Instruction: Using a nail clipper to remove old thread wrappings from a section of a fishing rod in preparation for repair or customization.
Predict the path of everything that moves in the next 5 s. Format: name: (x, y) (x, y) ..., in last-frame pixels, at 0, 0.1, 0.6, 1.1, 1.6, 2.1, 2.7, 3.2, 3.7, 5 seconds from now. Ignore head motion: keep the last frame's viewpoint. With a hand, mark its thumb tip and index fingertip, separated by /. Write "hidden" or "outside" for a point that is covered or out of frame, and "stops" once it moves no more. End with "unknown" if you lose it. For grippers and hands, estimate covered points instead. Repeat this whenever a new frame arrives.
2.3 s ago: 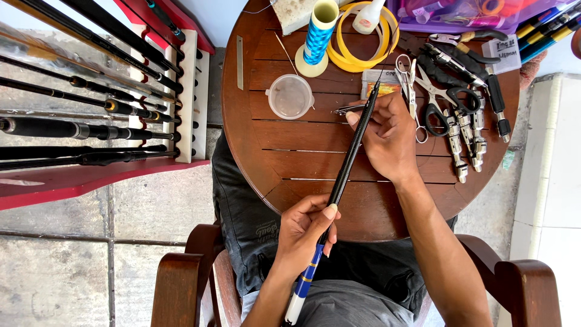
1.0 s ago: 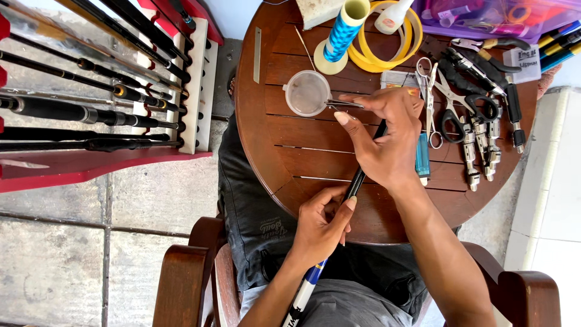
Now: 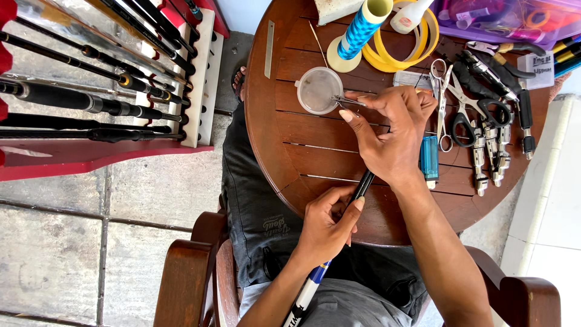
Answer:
black telescopic fishing rod with blue and white handle: (358, 195) (358, 195) (358, 196) (358, 195) (375, 198) (390, 199) stops
silver nail clipper: (350, 101) (351, 101) (349, 101) (426, 161) (428, 222) (436, 224) (413, 228) (413, 228) (411, 227) (418, 228)
left hand: (361, 204)/(363, 193) (361, 204)/(363, 192) (360, 205)/(362, 194) (359, 204)/(355, 215) (370, 217)/(376, 216) (378, 212)/(389, 218) (383, 220)/(384, 210) stops
right hand: (345, 109)/(362, 107) (345, 109)/(362, 107) (346, 110)/(362, 108) (421, 173)/(450, 170) (423, 235)/(460, 239) (434, 240)/(462, 237) (406, 240)/(415, 230) (407, 240)/(416, 229) (405, 238)/(416, 227) (411, 242)/(443, 239)

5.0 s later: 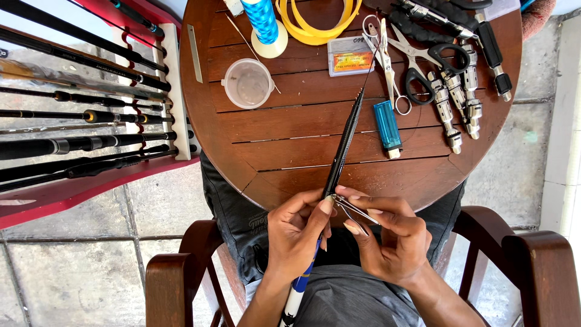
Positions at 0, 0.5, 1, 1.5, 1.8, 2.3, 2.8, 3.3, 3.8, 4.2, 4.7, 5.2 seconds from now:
black telescopic fishing rod with blue and white handle: (332, 181) (332, 180) (333, 181) (332, 181) (332, 181) (331, 182) (327, 189) (334, 189) (315, 182) (311, 180) stops
silver nail clipper: (355, 209) (355, 208) (359, 208) (359, 209) (361, 209) (375, 208) (343, 221) (360, 203) (344, 138) (318, 86) (307, 87) (308, 92)
left hand: (329, 203)/(334, 195) (328, 202)/(333, 194) (328, 203)/(335, 194) (328, 202)/(335, 195) (328, 202)/(335, 196) (322, 202)/(332, 195) (298, 191)/(327, 185) (323, 218)/(328, 205) (307, 207)/(315, 196) (304, 202)/(312, 192) (301, 199)/(309, 190) (299, 199)/(308, 189)
right hand: (351, 225)/(379, 217) (349, 219)/(360, 210) (354, 225)/(372, 212) (355, 226)/(384, 218) (358, 229)/(385, 218) (379, 218)/(393, 197) (316, 220)/(322, 227) (334, 194)/(337, 194) (342, 135)/(348, 147) (318, 96)/(335, 70) (301, 101)/(318, 89) (305, 104)/(322, 92)

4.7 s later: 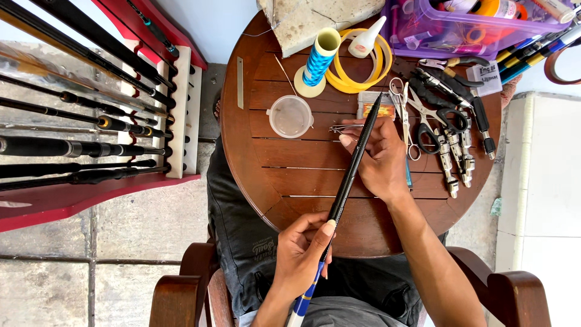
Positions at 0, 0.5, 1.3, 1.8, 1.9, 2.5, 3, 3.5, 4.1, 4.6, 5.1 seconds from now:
left hand: (331, 226)/(334, 219) (329, 227)/(334, 218) (312, 219)/(333, 217) (311, 219)/(332, 217) (310, 219)/(332, 217) stops
right hand: (342, 139)/(358, 131) (344, 142)/(359, 134) (343, 141)/(358, 134) (342, 141)/(358, 134) (343, 140)/(360, 134) (342, 141)/(358, 133) (342, 141)/(358, 134) (343, 141)/(360, 134) (342, 140)/(358, 133) (344, 140)/(358, 133) (359, 139)/(363, 131)

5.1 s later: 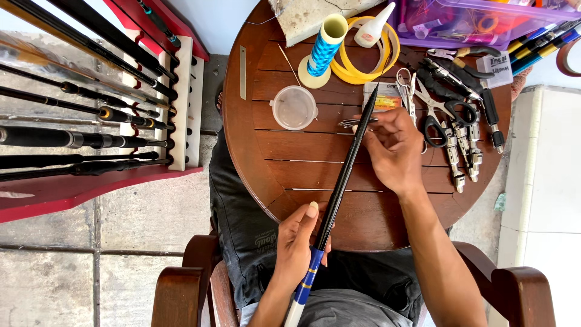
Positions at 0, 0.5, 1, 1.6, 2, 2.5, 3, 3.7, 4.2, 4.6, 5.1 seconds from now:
black telescopic fishing rod with blue and white handle: (335, 202) (332, 201) (333, 208) (338, 206) (338, 205) (338, 206) (338, 205) (338, 207) (337, 207) (335, 206) (353, 208)
silver nail clipper: (357, 123) (400, 115) (401, 126) (327, 115) (320, 109) (319, 110) (319, 110) (322, 109) (320, 110) (375, 141) (408, 225)
left hand: (314, 207)/(336, 210) (312, 207)/(333, 208) (297, 205)/(334, 208) (331, 214)/(340, 214) (330, 213)/(340, 213) (330, 213)/(339, 214) (330, 213)/(339, 213) (327, 213)/(339, 215) (328, 212)/(338, 216) (331, 219)/(336, 214) (341, 224)/(356, 221)
right hand: (366, 131)/(370, 122) (398, 119)/(420, 118) (395, 130)/(422, 128) (323, 121)/(341, 114) (318, 116)/(330, 108) (317, 117)/(330, 108) (316, 118)/(330, 109) (318, 117)/(331, 109) (317, 117)/(330, 108) (372, 147)/(391, 138) (406, 237)/(431, 229)

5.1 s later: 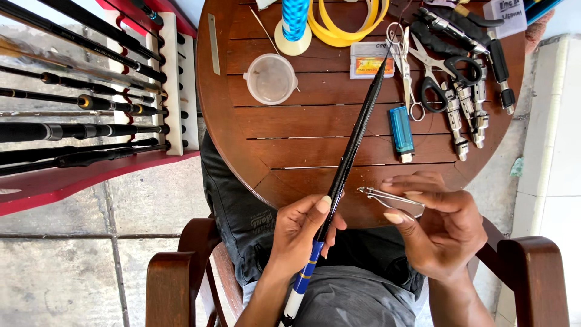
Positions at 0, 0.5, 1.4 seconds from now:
silver nail clipper: (392, 201) (384, 209) (373, 211)
left hand: (325, 203)/(344, 198) (346, 213)/(346, 203) (341, 212)/(345, 201)
right hand: (390, 214)/(417, 205) (383, 225)/(407, 210) (371, 228)/(395, 214)

